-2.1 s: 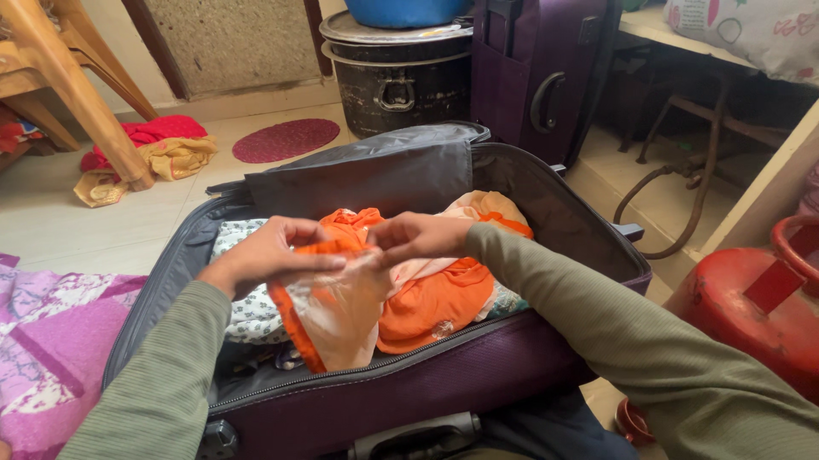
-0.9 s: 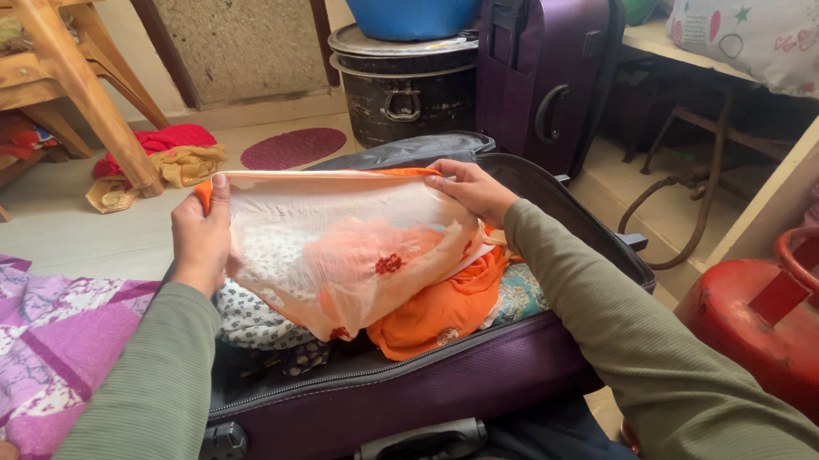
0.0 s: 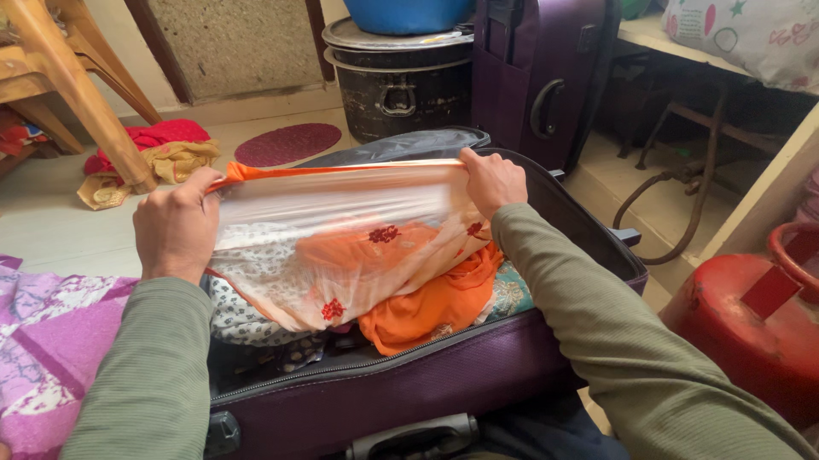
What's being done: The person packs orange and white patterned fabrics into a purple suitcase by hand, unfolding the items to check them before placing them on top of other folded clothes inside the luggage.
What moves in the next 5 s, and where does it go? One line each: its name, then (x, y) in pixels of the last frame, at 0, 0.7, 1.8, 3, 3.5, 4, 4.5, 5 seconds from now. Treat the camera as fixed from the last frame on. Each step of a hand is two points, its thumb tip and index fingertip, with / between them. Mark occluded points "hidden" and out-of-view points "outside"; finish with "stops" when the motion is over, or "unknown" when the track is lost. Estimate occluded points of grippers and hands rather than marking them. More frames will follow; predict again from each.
left hand: (213, 189)/(219, 175) (249, 188)/(262, 195) (250, 173)/(247, 197) (229, 179)/(230, 173) (243, 165)/(234, 182) (227, 170)/(217, 162) (233, 176)/(233, 144) (233, 173)/(234, 141)
right hand: (469, 168)/(466, 165) (446, 204)/(441, 205) (448, 165)/(439, 167) (468, 181)/(460, 171) (452, 178)/(452, 178) (444, 164)/(450, 156) (459, 146)/(463, 139) (464, 136)/(462, 130)

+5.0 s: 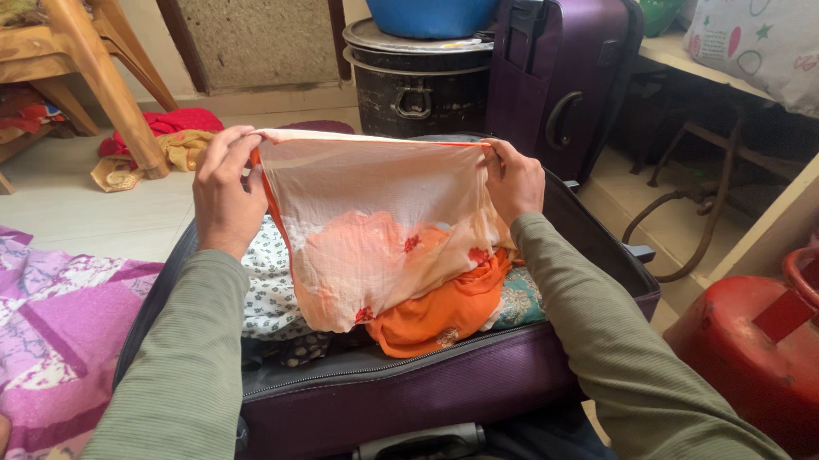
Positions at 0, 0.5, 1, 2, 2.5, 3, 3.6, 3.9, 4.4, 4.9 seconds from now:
orange and cream embroidered scarf: (388, 240) (390, 237) (389, 236) (394, 266) (390, 268) (394, 264) (393, 282) (393, 275) (396, 275) (397, 281)
left hand: (254, 169)/(259, 137) (255, 168)/(261, 136) (256, 168)/(262, 136) (306, 196)/(289, 163) (286, 187)/(287, 165) (311, 186)/(306, 176) (333, 246)/(331, 231) (293, 207)/(302, 192) (331, 213)/(321, 234) (360, 265)/(357, 252)
right hand: (484, 145)/(482, 139) (497, 138)/(494, 127) (496, 143)/(494, 131) (441, 191)/(439, 197) (438, 210)/(442, 211) (439, 199)/(431, 185) (440, 220)/(413, 186) (453, 215)/(449, 203) (447, 205)/(446, 205) (429, 231)/(444, 234)

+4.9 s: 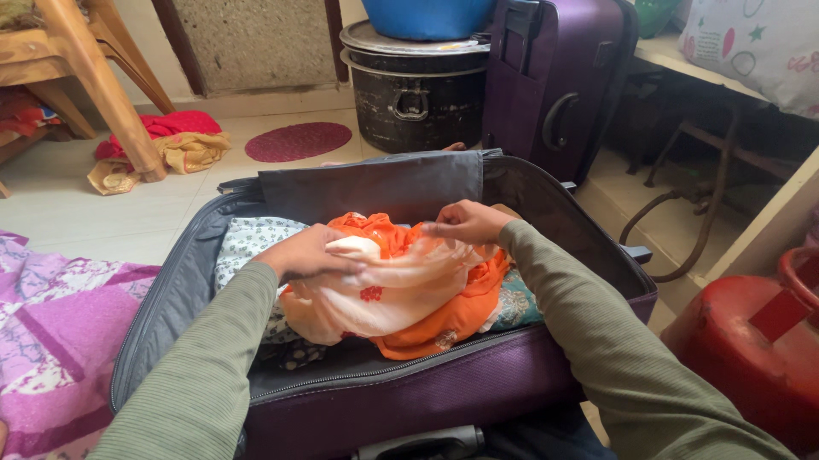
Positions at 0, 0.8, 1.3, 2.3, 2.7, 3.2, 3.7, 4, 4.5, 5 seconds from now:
left hand: (359, 268)/(357, 256) (337, 243)/(352, 227) (331, 248)/(351, 233) (341, 198)/(353, 220) (344, 213)/(353, 206) (359, 226)/(360, 214) (349, 209)/(357, 208) (351, 208)/(359, 205) (363, 218)/(361, 201) (330, 195)/(328, 176)
right hand: (429, 234)/(443, 236) (440, 238)/(450, 225) (444, 246)/(459, 236) (442, 196)/(437, 195) (431, 199)/(422, 209) (439, 184)/(428, 193) (414, 239)/(416, 229) (417, 215)/(425, 209) (392, 247)/(408, 232) (408, 216)/(417, 212)

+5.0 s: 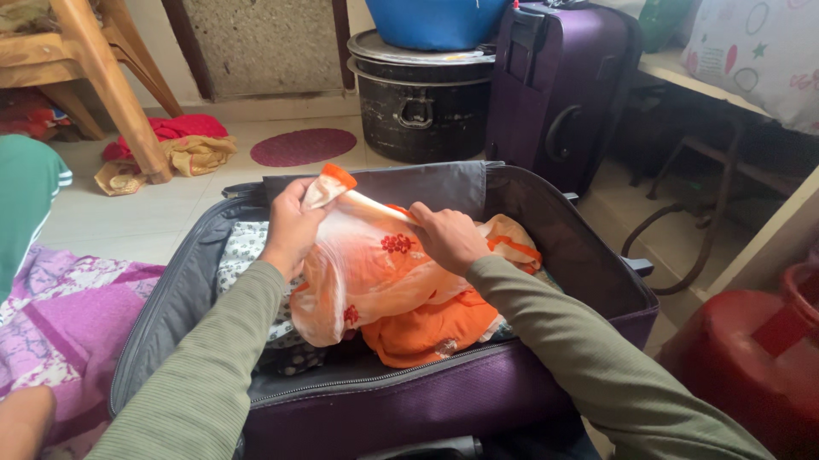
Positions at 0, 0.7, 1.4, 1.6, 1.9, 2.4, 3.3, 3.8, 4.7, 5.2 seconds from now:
orange and cream embroidered scarf: (397, 279) (403, 270) (395, 291) (399, 303) (398, 302) (399, 299) (400, 270) (404, 277) (407, 280) (413, 283)
left hand: (333, 201)/(331, 183) (319, 193)/(321, 161) (347, 223)/(354, 209) (367, 255)/(378, 245) (371, 254)/(371, 250) (367, 247)/(364, 235) (245, 203)/(249, 194) (255, 205)/(250, 202) (286, 227)/(286, 208) (301, 240)/(299, 222)
right hand: (410, 224)/(420, 220) (423, 209)/(429, 199) (402, 221)/(407, 203) (384, 261)/(388, 233) (394, 246)/(400, 237) (412, 252)/(406, 237) (478, 201)/(482, 195) (480, 205)/(485, 201) (492, 190)/(495, 174) (492, 190)/(501, 163)

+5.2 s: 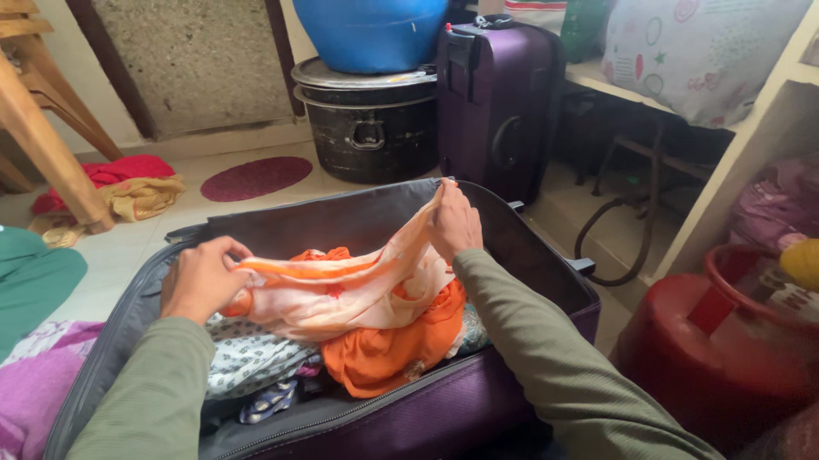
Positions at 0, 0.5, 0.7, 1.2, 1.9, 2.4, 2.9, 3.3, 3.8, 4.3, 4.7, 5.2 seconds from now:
orange and cream embroidered scarf: (371, 307) (368, 283) (360, 283) (363, 279) (381, 324) (349, 271) (368, 334) (383, 328) (383, 330) (377, 338) (376, 346) (386, 331)
left hand: (250, 277)/(247, 259) (196, 256)/(194, 245) (160, 239)/(157, 235) (128, 243)/(126, 242) (347, 260)/(341, 254) (176, 208)/(199, 211) (160, 228)/(169, 226) (362, 364)/(334, 351) (325, 367)/(311, 366) (326, 367)/(294, 373) (332, 338)/(318, 333) (377, 264)/(374, 256)
right hand: (438, 207)/(443, 181) (459, 178)/(464, 195) (466, 180)/(470, 194) (544, 173)/(535, 171) (345, 286)/(358, 272) (461, 174)/(463, 173) (480, 177)/(478, 178) (449, 182)/(451, 193) (457, 190)/(456, 195) (437, 255)/(434, 239) (413, 287)/(405, 288) (391, 242)/(389, 241)

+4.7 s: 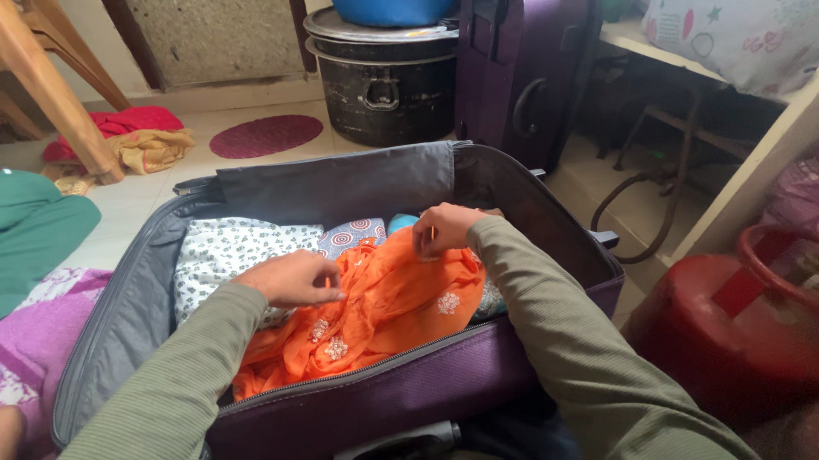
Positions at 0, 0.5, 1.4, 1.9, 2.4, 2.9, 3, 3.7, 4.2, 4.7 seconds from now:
orange and cream embroidered scarf: (388, 309) (398, 295) (387, 297) (391, 296) stops
left hand: (344, 298)/(330, 293) (392, 227)/(389, 219) (381, 217)/(379, 216) (379, 220)/(376, 220) (381, 219)/(378, 221) (378, 223)/(375, 222) (379, 223)/(375, 222) (368, 230)/(370, 198) (394, 227)/(388, 220) (370, 227)/(380, 223)
right hand: (428, 253)/(419, 253) (409, 205)/(406, 204) (384, 230)/(389, 221) (403, 205)/(400, 204) (400, 217)/(398, 206) (414, 197)/(416, 193) (418, 194)/(421, 188) (400, 208)/(406, 207) (398, 200)/(392, 198) (408, 217)/(414, 231)

